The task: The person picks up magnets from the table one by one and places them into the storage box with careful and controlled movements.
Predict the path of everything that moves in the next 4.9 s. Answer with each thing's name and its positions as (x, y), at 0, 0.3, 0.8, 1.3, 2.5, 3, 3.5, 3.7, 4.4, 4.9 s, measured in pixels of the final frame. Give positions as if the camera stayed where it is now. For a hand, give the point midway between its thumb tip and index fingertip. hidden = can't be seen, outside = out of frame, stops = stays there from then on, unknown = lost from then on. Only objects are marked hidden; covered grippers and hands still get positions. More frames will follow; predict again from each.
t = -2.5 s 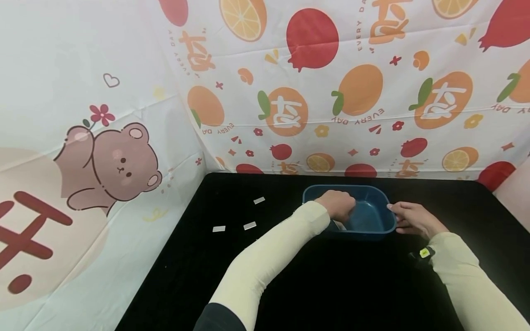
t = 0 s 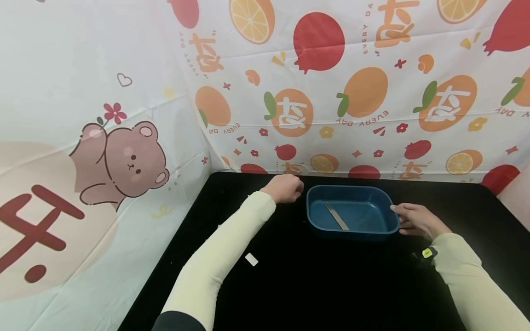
left hand: (287, 195) (282, 196) (268, 198) (259, 198) (244, 201) (248, 201) stops

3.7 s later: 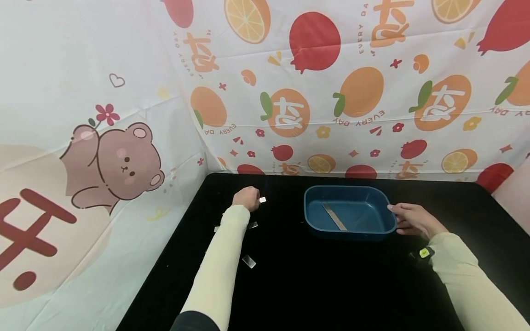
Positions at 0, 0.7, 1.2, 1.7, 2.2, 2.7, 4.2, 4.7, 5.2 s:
small silver rectangular magnet: (263, 200) (262, 199) (263, 198) (264, 191) (266, 189) (268, 187) (283, 185) (290, 186) (296, 188)
left hand: (245, 203) (245, 203) (246, 202) (247, 195) (249, 193) (250, 192) (265, 188) (273, 188) (279, 190)

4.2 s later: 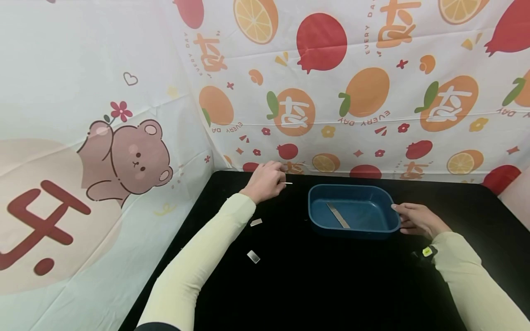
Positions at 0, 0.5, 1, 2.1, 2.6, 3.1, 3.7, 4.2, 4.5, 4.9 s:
small silver rectangular magnet: (288, 183) (295, 184) (301, 186) (319, 191) (328, 196) (334, 205) (334, 208) stops
left hand: (271, 185) (278, 186) (284, 188) (304, 190) (314, 195) (321, 202) (320, 206) (318, 210) stops

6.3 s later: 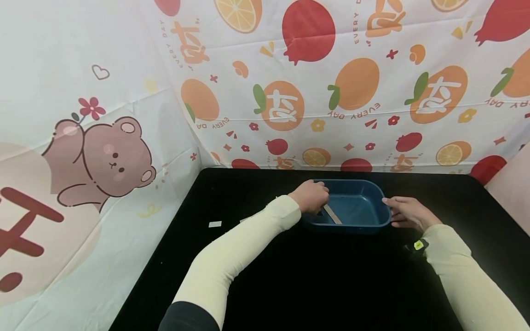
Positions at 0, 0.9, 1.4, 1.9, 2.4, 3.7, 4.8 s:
left hand: (308, 209) (309, 208) (307, 207) (300, 199) (281, 187) (236, 186) (222, 196)

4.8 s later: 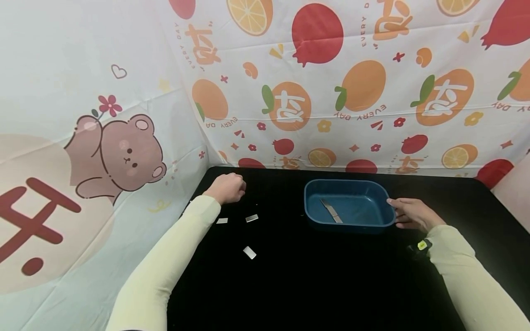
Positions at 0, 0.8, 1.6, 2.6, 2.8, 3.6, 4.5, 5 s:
left hand: (229, 193) (227, 209) (232, 218) (234, 220) (234, 220) (234, 222) (234, 221) (233, 218)

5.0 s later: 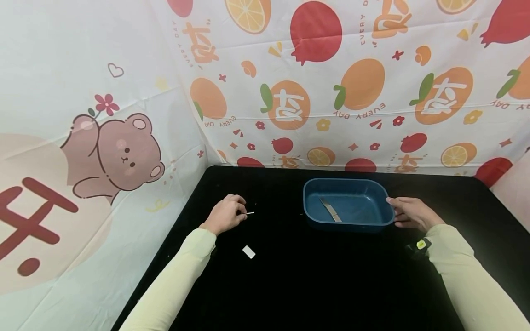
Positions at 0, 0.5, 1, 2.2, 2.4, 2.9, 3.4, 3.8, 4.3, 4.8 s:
small silver rectangular magnet: (249, 213) (248, 211) (249, 206) (258, 197) (262, 195) (270, 189) (279, 185) (287, 183) (296, 180) (308, 179)
left hand: (232, 217) (231, 215) (232, 210) (240, 200) (244, 198) (253, 192) (260, 188) (268, 188) (278, 183) (290, 180)

